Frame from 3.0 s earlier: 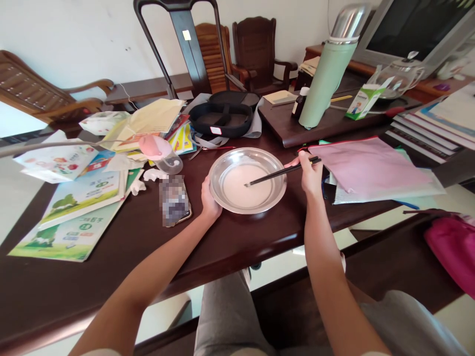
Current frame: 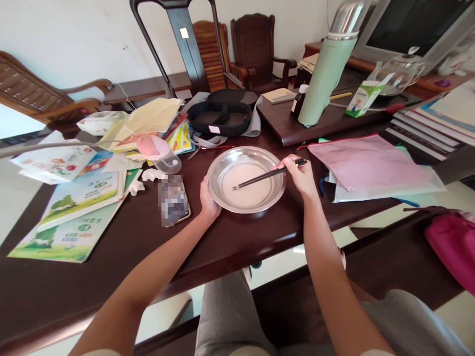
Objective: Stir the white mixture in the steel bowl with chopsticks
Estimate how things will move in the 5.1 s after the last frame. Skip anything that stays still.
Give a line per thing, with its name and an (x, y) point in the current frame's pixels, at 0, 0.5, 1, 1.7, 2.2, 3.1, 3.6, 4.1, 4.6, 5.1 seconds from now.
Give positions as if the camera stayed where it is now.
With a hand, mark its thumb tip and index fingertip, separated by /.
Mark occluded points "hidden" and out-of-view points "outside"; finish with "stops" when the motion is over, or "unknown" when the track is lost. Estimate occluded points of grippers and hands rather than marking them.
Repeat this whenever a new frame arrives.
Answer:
pair of black chopsticks: (272, 173) (277, 168) (285, 170) (274, 171) (286, 171) (286, 173) (278, 175) (273, 175) (280, 169) (284, 172)
right hand: (284, 158)/(282, 170) (291, 152)/(288, 166) (302, 147)/(296, 167) (287, 155)/(286, 169) (300, 149)/(294, 168) (303, 147)/(296, 168) (291, 153)/(288, 170) (286, 156)/(285, 170) (294, 151)/(290, 167) (300, 148)/(296, 168)

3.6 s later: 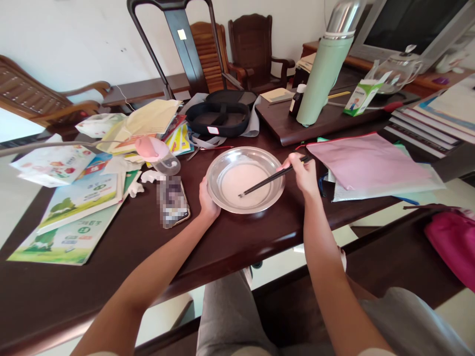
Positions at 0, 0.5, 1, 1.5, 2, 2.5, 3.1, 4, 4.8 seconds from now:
right hand: (290, 152)/(287, 169) (284, 155)/(284, 169) (292, 150)/(289, 166) (299, 147)/(295, 168) (289, 153)/(287, 169) (285, 155)/(282, 169) (296, 149)/(290, 166) stops

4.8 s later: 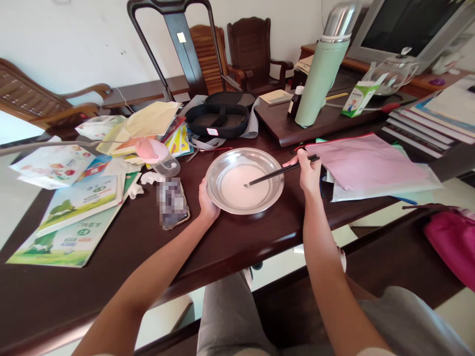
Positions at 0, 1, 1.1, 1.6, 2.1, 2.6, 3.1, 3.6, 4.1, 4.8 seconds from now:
pair of black chopsticks: (283, 171) (272, 175) (274, 170) (280, 170) (278, 174) (272, 175) (272, 171) (282, 170) (282, 173) (276, 170)
right hand: (297, 148)/(292, 166) (284, 155)/(284, 169) (287, 154)/(285, 167) (295, 150)/(290, 167) (292, 151)/(287, 169) (284, 156)/(282, 170) (286, 155)/(283, 168) (297, 147)/(292, 166) (295, 149)/(292, 168) (290, 152)/(287, 167)

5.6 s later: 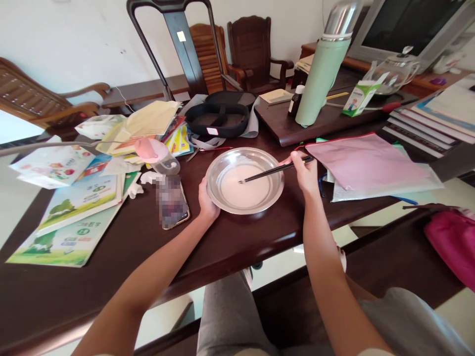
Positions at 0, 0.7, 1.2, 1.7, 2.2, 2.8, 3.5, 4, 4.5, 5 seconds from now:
pair of black chopsticks: (277, 169) (270, 173) (275, 169) (284, 172) (277, 177) (274, 170) (269, 175) (273, 170) (280, 168) (278, 174)
right hand: (292, 151)/(287, 167) (283, 157)/(279, 169) (289, 152)/(285, 167) (300, 147)/(293, 168) (289, 152)/(287, 170) (288, 153)/(284, 167) (281, 158)/(279, 170) (286, 155)/(282, 167) (293, 151)/(287, 167) (292, 151)/(286, 168)

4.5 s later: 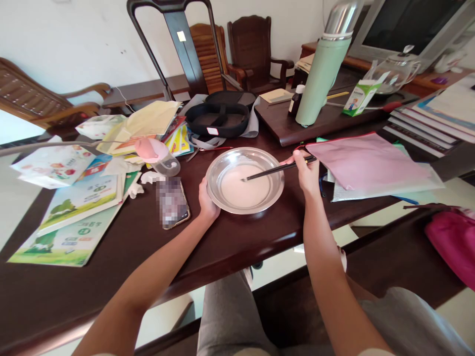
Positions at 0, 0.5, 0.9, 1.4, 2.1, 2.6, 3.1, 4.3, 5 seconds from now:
pair of black chopsticks: (280, 168) (278, 173) (283, 172) (273, 176) (278, 175) (272, 174) (273, 169) (273, 170) (271, 176)
right hand: (293, 150)/(288, 166) (292, 150)/(287, 168) (298, 148)/(292, 168) (286, 154)/(285, 170) (291, 151)/(288, 169) (285, 155)/(284, 170) (287, 153)/(285, 167) (285, 155)/(284, 168) (283, 156)/(281, 170)

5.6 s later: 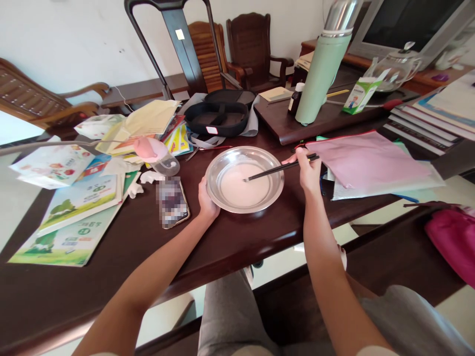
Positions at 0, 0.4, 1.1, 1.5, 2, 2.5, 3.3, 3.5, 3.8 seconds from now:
pair of black chopsticks: (282, 168) (284, 169) (274, 168) (275, 168) (282, 173) (271, 175) (270, 173) (280, 169) (272, 169)
right hand: (296, 147)/(292, 166) (297, 146)/(293, 166) (287, 152)/(284, 166) (291, 150)/(286, 166) (295, 149)/(291, 167) (283, 155)/(283, 169) (282, 155)/(280, 169) (293, 149)/(289, 166) (284, 153)/(283, 167)

